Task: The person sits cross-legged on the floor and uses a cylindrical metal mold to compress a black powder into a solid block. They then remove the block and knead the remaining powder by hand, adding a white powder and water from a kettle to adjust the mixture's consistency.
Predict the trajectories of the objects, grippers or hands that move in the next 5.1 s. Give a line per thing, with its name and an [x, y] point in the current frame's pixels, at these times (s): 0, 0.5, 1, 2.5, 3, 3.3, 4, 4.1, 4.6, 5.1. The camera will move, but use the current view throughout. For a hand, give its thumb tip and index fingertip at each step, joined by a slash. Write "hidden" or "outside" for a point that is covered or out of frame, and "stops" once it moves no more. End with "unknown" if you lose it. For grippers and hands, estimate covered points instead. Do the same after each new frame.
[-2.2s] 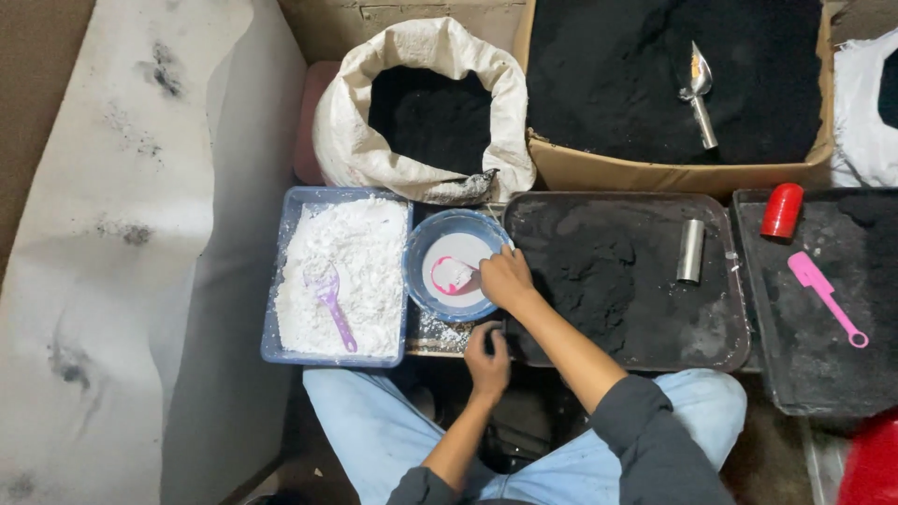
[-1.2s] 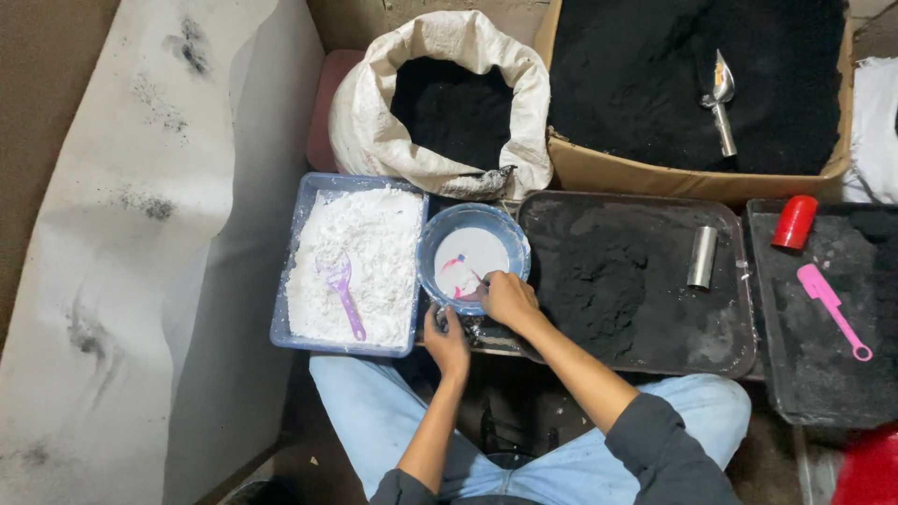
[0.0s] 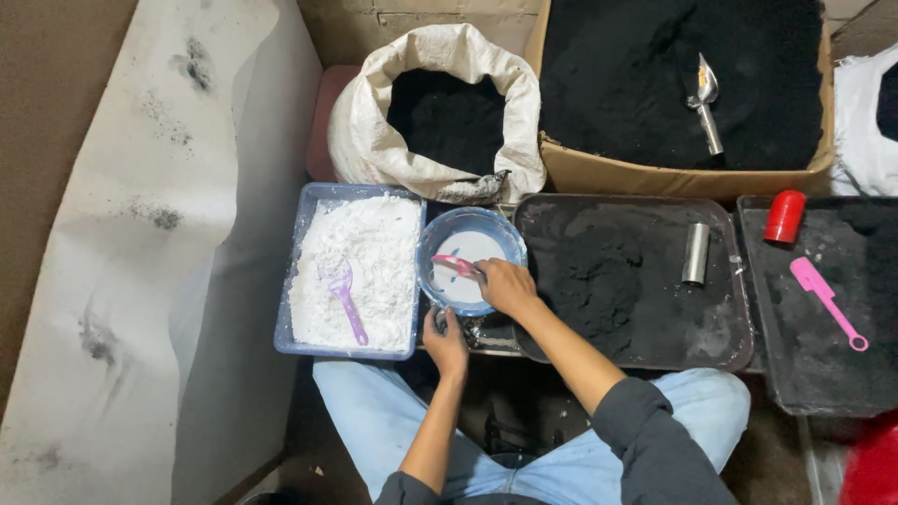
pink plastic spoon: [460, 267] [475, 270] [494, 244] [477, 232] [471, 273] [483, 232] [472, 278] [478, 267] [490, 247] [487, 263]
right hand: [477, 274]/[476, 271] [494, 275]/[494, 271] [514, 257]/[508, 255] [493, 247]/[488, 239] [498, 278]/[491, 274] [502, 245]/[501, 244] [494, 278]/[492, 275] [500, 270]/[497, 265] [511, 260]/[508, 255] [506, 267]/[507, 264]

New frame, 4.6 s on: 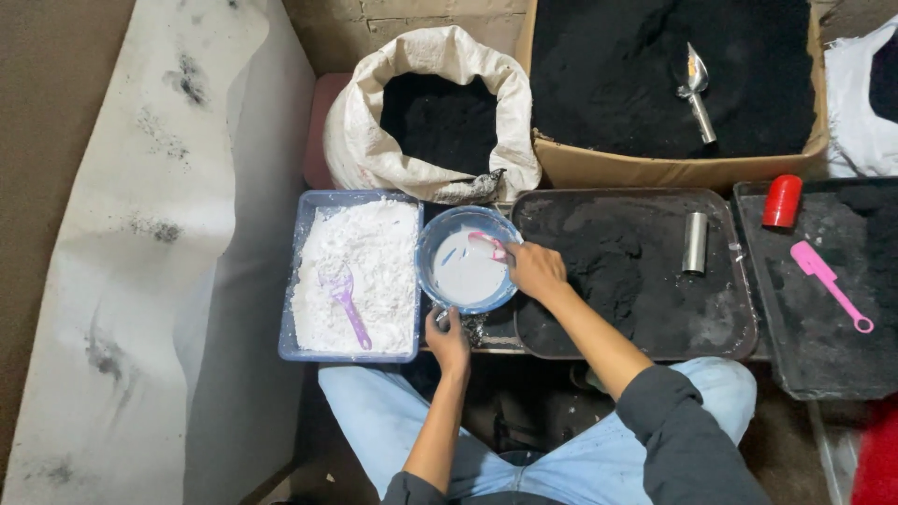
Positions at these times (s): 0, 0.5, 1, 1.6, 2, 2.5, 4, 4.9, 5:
pink plastic spoon: [488, 245] [486, 262] [490, 265] stops
left hand: [452, 309]/[440, 308] [450, 312]/[440, 309] [388, 301]/[381, 286] [395, 290]/[396, 283] [393, 288]/[394, 282] [391, 287]/[389, 272] [394, 297]/[395, 288] [379, 288]/[371, 292] [382, 289]/[373, 292]
right hand: [509, 257]/[506, 253] [505, 265]/[505, 262] [522, 265]/[528, 253] [604, 286]/[608, 275] [604, 291]/[606, 282] [606, 298]/[642, 278] [594, 267]/[603, 259] [612, 273]/[617, 267] [612, 275]/[617, 269]

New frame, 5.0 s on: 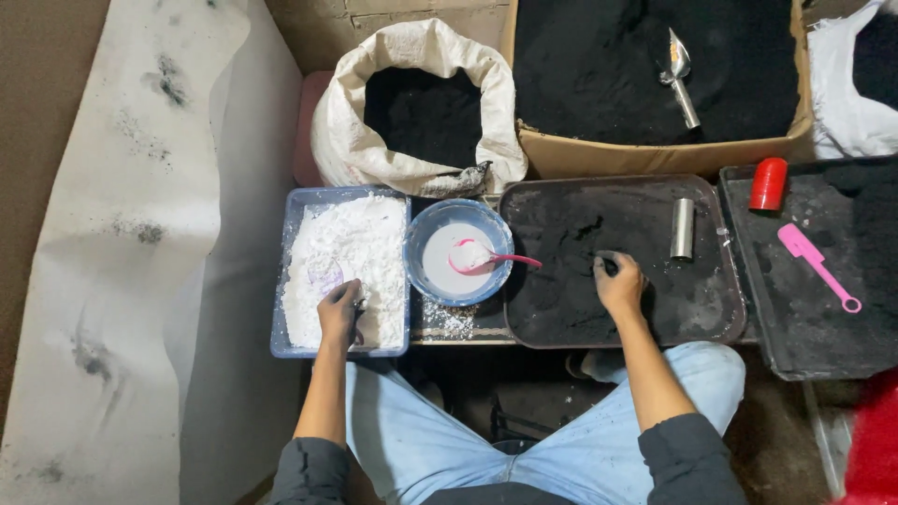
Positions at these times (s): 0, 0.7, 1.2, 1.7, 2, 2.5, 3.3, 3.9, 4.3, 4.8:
left hand: [366, 279]/[358, 283] [358, 300]/[362, 281] [382, 292]/[372, 265] [376, 283]/[379, 276] [364, 274]/[351, 272] [354, 269]/[345, 272] [595, 235]/[592, 225] [596, 232]/[594, 224] [599, 230]/[599, 221] [599, 250]/[594, 238]
right hand: [599, 260]/[604, 254] [605, 260]/[609, 254] [601, 256]/[604, 250] [599, 267]/[602, 261] [610, 264]/[613, 261] [634, 260]/[639, 259] [634, 263]/[637, 261] [634, 261]/[636, 260] stops

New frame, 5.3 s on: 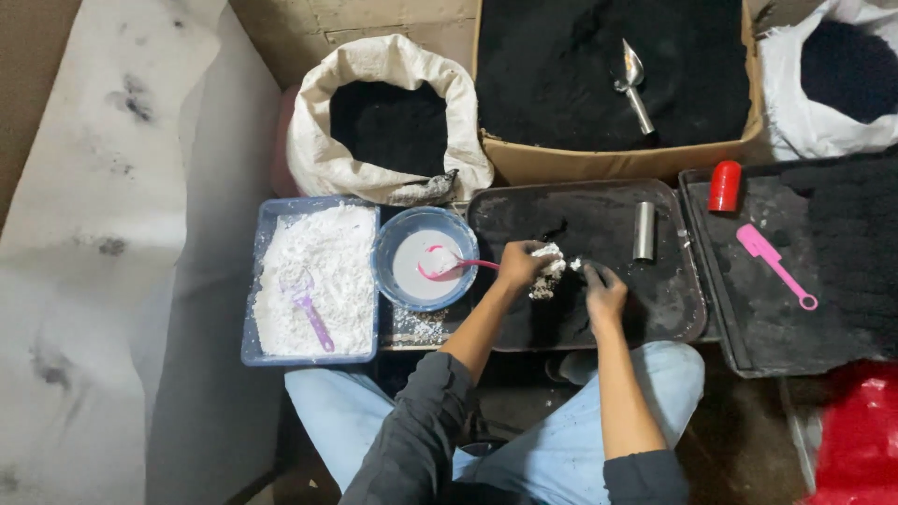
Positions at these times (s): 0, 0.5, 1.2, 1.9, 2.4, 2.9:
left hand: [560, 259]/[550, 249] [356, 236]/[349, 243] [331, 281]/[333, 275] [330, 280]/[324, 272] [316, 263]/[323, 269] [326, 271]/[302, 258]
right hand: [586, 265]/[588, 263] [593, 259]/[596, 257] [590, 258]/[595, 256] [597, 263]/[601, 261] [559, 266]/[561, 262] [577, 267]/[580, 264]

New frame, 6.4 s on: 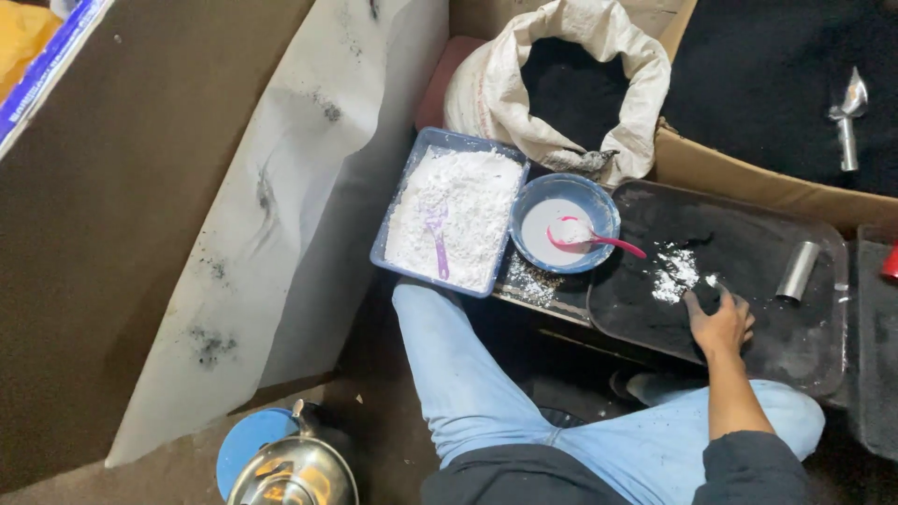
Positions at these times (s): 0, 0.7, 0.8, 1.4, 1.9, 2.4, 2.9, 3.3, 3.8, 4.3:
steel kettle with black handle: [292, 480] [414, 372] [443, 346] [636, 304] [655, 302] [670, 308] [647, 299] [638, 298] [631, 295] [627, 295]
right hand: [686, 293]/[715, 285] [681, 295]/[711, 284] [682, 294]/[711, 284] [693, 305]/[720, 287] [728, 309]/[725, 291] [731, 308]/[727, 291] [740, 307]/[732, 289] stops

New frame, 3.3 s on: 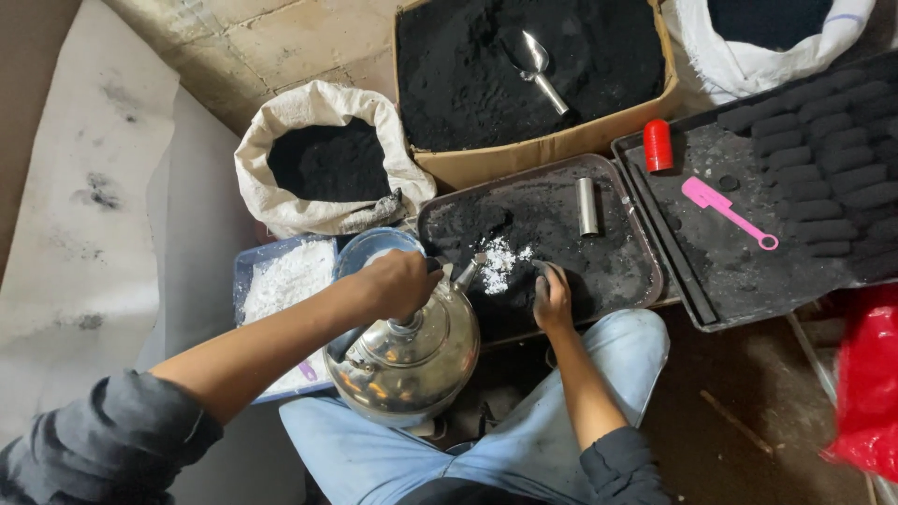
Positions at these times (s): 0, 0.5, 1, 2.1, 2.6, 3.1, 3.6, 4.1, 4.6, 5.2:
steel kettle with black handle: [401, 346] [403, 343] [403, 343] [392, 361] [370, 390] [388, 361] [401, 349] [398, 358] [296, 447] outside
left hand: [442, 278]/[416, 283] [439, 274]/[414, 283] [439, 273]/[414, 285] [411, 302]/[392, 322] [397, 329]/[376, 346] [417, 295]/[395, 310] [429, 278]/[404, 295] [413, 307]/[390, 328] [242, 434]/[225, 473] outside
right hand: [543, 273]/[535, 260] [543, 273]/[534, 259] [545, 273]/[535, 260] [550, 274]/[542, 264] [549, 275]/[541, 269] [547, 271]/[538, 263] [553, 266]/[547, 259] [561, 270]/[554, 260] [567, 283]/[557, 273] [523, 274]/[519, 271]

